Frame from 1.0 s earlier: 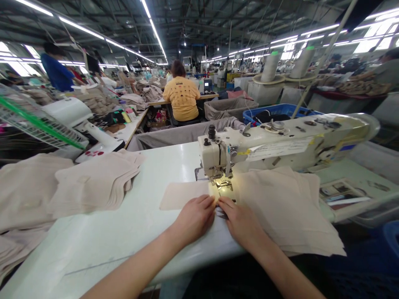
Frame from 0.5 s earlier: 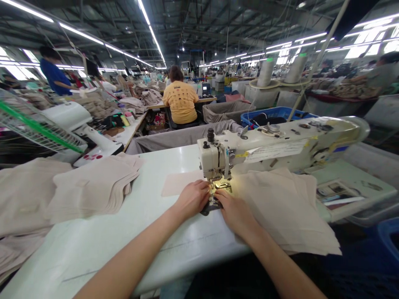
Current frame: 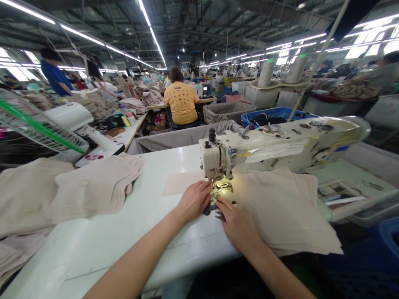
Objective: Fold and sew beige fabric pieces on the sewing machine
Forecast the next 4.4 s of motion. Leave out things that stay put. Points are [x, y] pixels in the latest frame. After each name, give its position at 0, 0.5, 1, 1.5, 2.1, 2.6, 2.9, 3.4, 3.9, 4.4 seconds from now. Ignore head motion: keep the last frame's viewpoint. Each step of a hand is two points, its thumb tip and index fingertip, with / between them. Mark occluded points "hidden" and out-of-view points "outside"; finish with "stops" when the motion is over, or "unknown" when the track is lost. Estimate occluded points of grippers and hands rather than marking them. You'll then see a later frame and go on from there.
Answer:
beige fabric piece: [186, 183] [187, 181] [194, 222] [213, 227] [210, 208] [207, 197] [206, 191] [206, 191] [206, 194] [207, 219]
pink thread snips: [222, 217] [221, 218] [223, 216] [227, 230] [224, 209] [227, 222] [224, 217] [227, 219] [225, 223] [227, 223]
left hand: [210, 194]/[215, 187] [209, 195]/[214, 187] [211, 204]/[214, 198] [214, 220]/[220, 209] [210, 200]/[214, 195] [215, 211]/[220, 206] [213, 206]/[218, 201] [212, 204]/[217, 199] [211, 205]/[217, 198] [207, 201]/[202, 212]
right hand: [224, 213]/[215, 204] [226, 214]/[215, 204] [226, 213]/[216, 204] [229, 226]/[219, 218] [225, 208]/[216, 203] [233, 223]/[219, 212] [230, 217]/[219, 210] [227, 216]/[222, 214] [221, 214]/[226, 224] [222, 215]/[228, 225]

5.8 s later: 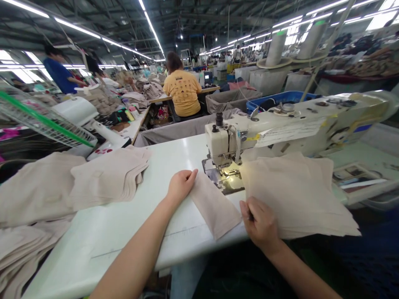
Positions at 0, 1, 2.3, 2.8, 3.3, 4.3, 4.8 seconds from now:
beige fabric piece: [213, 203] [212, 203] [214, 205] [213, 207] [214, 207] [211, 200] [201, 187]
pink thread snips: [250, 215] [238, 218] [249, 204] [247, 197] [246, 197] [246, 203] [239, 210]
left hand: [196, 170]/[187, 184] [198, 173]/[198, 178] [210, 191]/[214, 186] [210, 191]/[214, 187] [210, 190]/[214, 187] [220, 212]/[221, 198] [207, 213]/[207, 192]
right hand: [242, 204]/[246, 221] [231, 207]/[238, 220] [232, 190]/[222, 196] [232, 183]/[222, 190] [230, 183]/[221, 191] [231, 182]/[230, 190] [238, 209]/[234, 208]

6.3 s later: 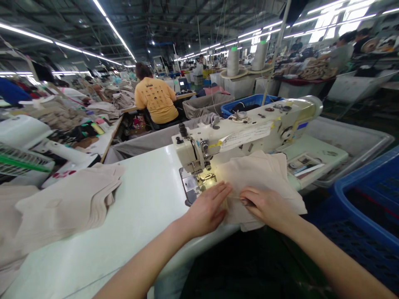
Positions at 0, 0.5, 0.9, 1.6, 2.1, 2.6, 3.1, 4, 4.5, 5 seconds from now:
beige fabric piece: [251, 188] [208, 218] [183, 214] [188, 213] [189, 217] [192, 219] [191, 219] [187, 217] stops
pink thread snips: [247, 202] [248, 235] [234, 222] [219, 207] [220, 210] [223, 209] [221, 210] [221, 206] stops
left hand: [223, 208]/[233, 188] [182, 235]/[198, 227] [162, 228]/[169, 228] [161, 219]/[162, 223] [159, 226]/[166, 220] [160, 226]/[167, 221] [160, 225]/[167, 219] [160, 219]/[166, 219] stops
right hand: [246, 204]/[241, 205] [239, 270]/[226, 222] unknown

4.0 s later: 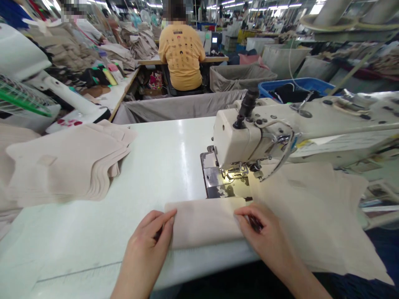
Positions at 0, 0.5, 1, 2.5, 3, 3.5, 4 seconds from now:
beige fabric piece: [206, 222] [204, 221] [204, 221] [213, 176] [213, 174] [213, 173] [211, 169]
pink thread snips: [255, 223] [252, 221] [251, 220] [232, 217] [230, 214] [228, 206] [230, 209]
left hand: [173, 218]/[178, 215] [173, 219]/[176, 214] [172, 218]/[176, 214] [214, 166]/[216, 158] [213, 165]/[218, 158] [214, 163]/[216, 157] [225, 205]/[228, 201]
right hand: [240, 216]/[235, 219] [239, 214]/[235, 219] [239, 212]/[234, 216] [228, 212]/[225, 206] [228, 210]/[226, 204] [227, 204]/[226, 203] [232, 209]/[224, 195]

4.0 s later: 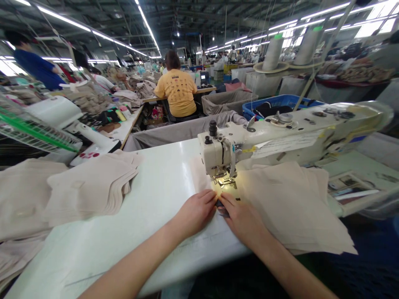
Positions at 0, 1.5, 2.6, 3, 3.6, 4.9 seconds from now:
beige fabric piece: [204, 179] [199, 167] [196, 166] [190, 215] [189, 207] [190, 205]
left hand: [217, 207]/[220, 204] [211, 192]/[217, 185] [211, 192]/[214, 181] [215, 200]/[219, 201] [216, 199]/[221, 195] [215, 200]/[220, 196]
right hand: [225, 210]/[218, 200] [223, 205]/[215, 192] [222, 204]/[214, 193] [224, 211]/[217, 202] [224, 213]/[219, 208] [225, 212]/[218, 205]

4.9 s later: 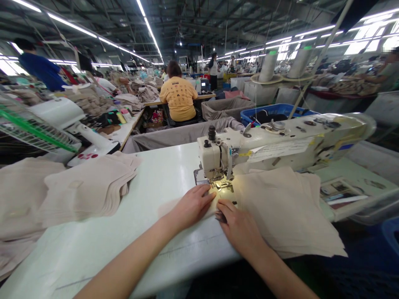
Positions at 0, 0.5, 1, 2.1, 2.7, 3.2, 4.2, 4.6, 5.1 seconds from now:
beige fabric piece: [187, 208] [188, 204] [186, 186] [179, 200] [193, 207] [188, 210] [188, 203] [188, 201] [187, 192]
pink thread snips: [222, 218] [222, 218] [220, 209] [223, 214] [232, 223] [227, 228] [224, 220] [224, 217] [222, 213]
left hand: [213, 203]/[218, 199] [215, 214]/[220, 210] [210, 193]/[215, 193] [203, 209]/[208, 197] [182, 201]/[176, 202] [208, 210]/[214, 202] [215, 204]/[219, 196] [214, 204]/[218, 197] [213, 206]/[214, 209]
right hand: [222, 216]/[215, 209] [225, 218]/[216, 206] [219, 209]/[213, 199] [223, 212]/[217, 204] [234, 223]/[221, 209] [236, 228]/[219, 219] [230, 218]/[217, 213] [230, 218]/[216, 210] [226, 212]/[214, 202]

